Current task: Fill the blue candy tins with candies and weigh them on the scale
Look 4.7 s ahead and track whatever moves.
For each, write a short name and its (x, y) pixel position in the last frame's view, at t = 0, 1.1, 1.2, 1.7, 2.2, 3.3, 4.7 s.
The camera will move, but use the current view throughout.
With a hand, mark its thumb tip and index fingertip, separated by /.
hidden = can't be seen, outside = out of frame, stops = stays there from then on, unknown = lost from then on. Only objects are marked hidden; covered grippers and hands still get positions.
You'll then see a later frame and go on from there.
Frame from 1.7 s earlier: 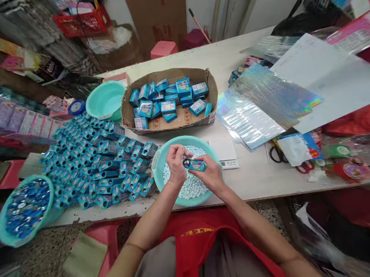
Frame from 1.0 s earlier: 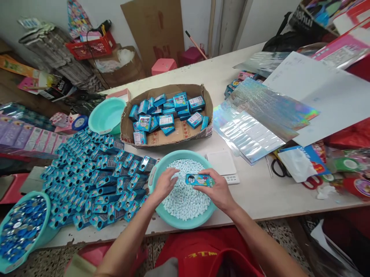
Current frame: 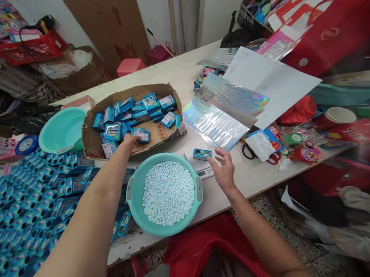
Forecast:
blue candy tin: hidden (228, 177) (230, 177) (243, 176) stops
right hand: (210, 157)/(215, 150) (235, 177)/(238, 172) (237, 176)/(239, 172) (250, 177)/(252, 173) (247, 173)/(249, 171) (245, 175)/(247, 172) (246, 176)/(249, 174)

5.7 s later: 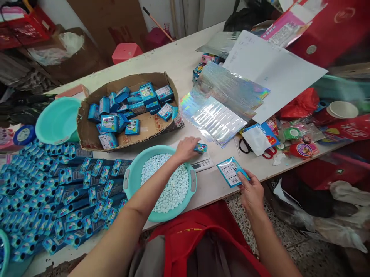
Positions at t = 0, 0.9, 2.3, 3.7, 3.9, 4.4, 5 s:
blue candy tin: (200, 148) (70, 253) (66, 250) stops
blue candy tin: (232, 172) (145, 195) (173, 191) (159, 188) (161, 185) (161, 188) (177, 186)
left hand: (199, 152)/(200, 141) (87, 244)/(79, 246) (150, 171)/(154, 173) (141, 165)/(147, 172) (145, 166)/(150, 174) (141, 168)/(150, 176) (169, 180)/(168, 179)
right hand: (240, 172)/(243, 169) (146, 204)/(151, 186) (169, 194)/(175, 184) (157, 190)/(160, 181) (156, 188)/(160, 179) (158, 192)/(163, 180) (173, 191)/(181, 178)

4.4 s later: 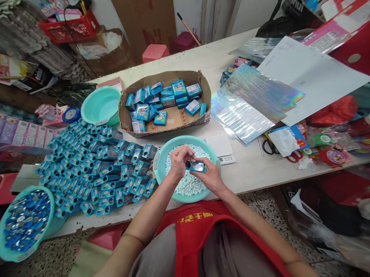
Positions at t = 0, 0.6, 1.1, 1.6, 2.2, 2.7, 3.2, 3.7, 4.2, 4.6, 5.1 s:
blue candy tin: (195, 166) (211, 167) (194, 173) (195, 171) (198, 168) (197, 165) (208, 159) (223, 141) stops
blue candy tin: (193, 107) (193, 107) (193, 107) (193, 107) (193, 107) (193, 107) (193, 107) (194, 106) (191, 129) (215, 168) (212, 191)
left hand: (185, 144)/(189, 154) (193, 167)/(190, 166) (181, 153)/(180, 155) (184, 148)/(183, 152) (186, 144)/(187, 154) (189, 145)/(189, 154) (185, 155)/(182, 152) (198, 114)/(191, 103) (178, 128)/(190, 132) (209, 186)/(205, 167) (194, 167)/(196, 160)
right hand: (192, 170)/(195, 162) (206, 171)/(211, 162) (192, 175)/(193, 168) (192, 173)/(194, 165) (194, 170)/(196, 163) (193, 168)/(195, 161) (208, 164)/(210, 156) (222, 142)/(225, 138) (217, 148)/(219, 139) (220, 164)/(222, 156) (211, 188)/(210, 179)

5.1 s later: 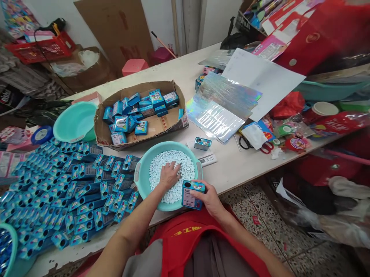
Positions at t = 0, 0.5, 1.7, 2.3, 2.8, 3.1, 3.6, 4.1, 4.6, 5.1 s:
blue candy tin: (193, 195) (179, 176) (175, 173) (176, 170) (175, 169) (181, 167) (179, 169) (176, 172) (176, 169) (179, 170)
left hand: (178, 173)/(180, 165) (163, 163)/(163, 161) (164, 150)/(164, 156) (168, 153)/(167, 157) (169, 153)/(169, 155) (170, 165)/(168, 163) (168, 161)/(166, 164) (159, 155)/(158, 157) (160, 152)/(160, 156) (162, 154)/(162, 159)
right hand: (191, 191)/(191, 182) (177, 178)/(178, 171) (173, 177)/(172, 168) (172, 176)/(173, 167) (173, 174)/(174, 165) (178, 172)/(180, 162) (178, 173)/(179, 165) (172, 176)/(171, 167) (170, 175)/(171, 166) (174, 174)/(176, 165)

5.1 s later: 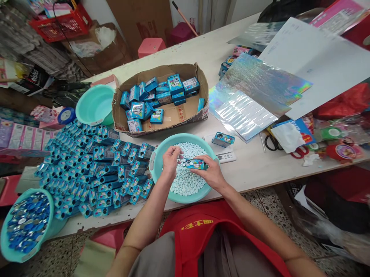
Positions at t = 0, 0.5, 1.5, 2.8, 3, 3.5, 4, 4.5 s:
blue candy tin: (223, 139) (223, 139) (203, 123) (205, 164) (208, 167) (201, 179) (238, 177) (244, 174)
blue candy tin: (196, 165) (190, 166) (229, 138) (223, 137) stops
left hand: (180, 147)/(179, 151) (171, 148)/(174, 154) (207, 127)/(202, 119) (190, 153)/(193, 154) (197, 162)/(196, 159) (191, 166)/(189, 167) (214, 137)/(217, 137) (218, 133)/(226, 133)
right hand: (191, 168)/(193, 159) (186, 170)/(187, 162) (228, 140)/(233, 135) (204, 169)/(208, 161) (205, 172)/(208, 164) (209, 188)/(210, 176) (241, 185)/(242, 175) (247, 181)/(248, 174)

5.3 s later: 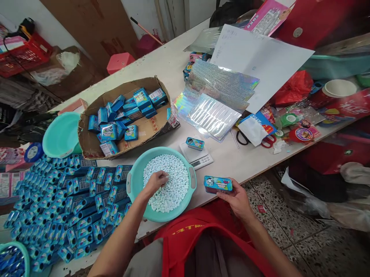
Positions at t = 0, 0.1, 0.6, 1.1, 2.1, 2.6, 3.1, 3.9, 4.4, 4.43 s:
blue candy tin: (218, 185) (218, 185) (221, 183) (225, 181) (201, 148) (194, 147) (194, 147) (185, 150) (168, 164) (166, 165)
blue candy tin: (195, 144) (195, 144) (195, 144) (195, 144) (157, 147) (118, 241) (114, 242) (106, 244) stops
left hand: (170, 178)/(168, 178) (168, 173)/(167, 175) (189, 144)/(190, 144) (182, 138)/(182, 138) (152, 156)/(150, 158) (110, 252)/(114, 253) unknown
right hand: (217, 192)/(221, 183) (217, 192)/(220, 183) (219, 190)/(223, 182) (224, 187)/(227, 179) (199, 153)/(205, 148) (218, 156)/(224, 151) (228, 162)/(231, 160) (183, 153)/(182, 146) (167, 168)/(163, 162) (166, 169)/(163, 162)

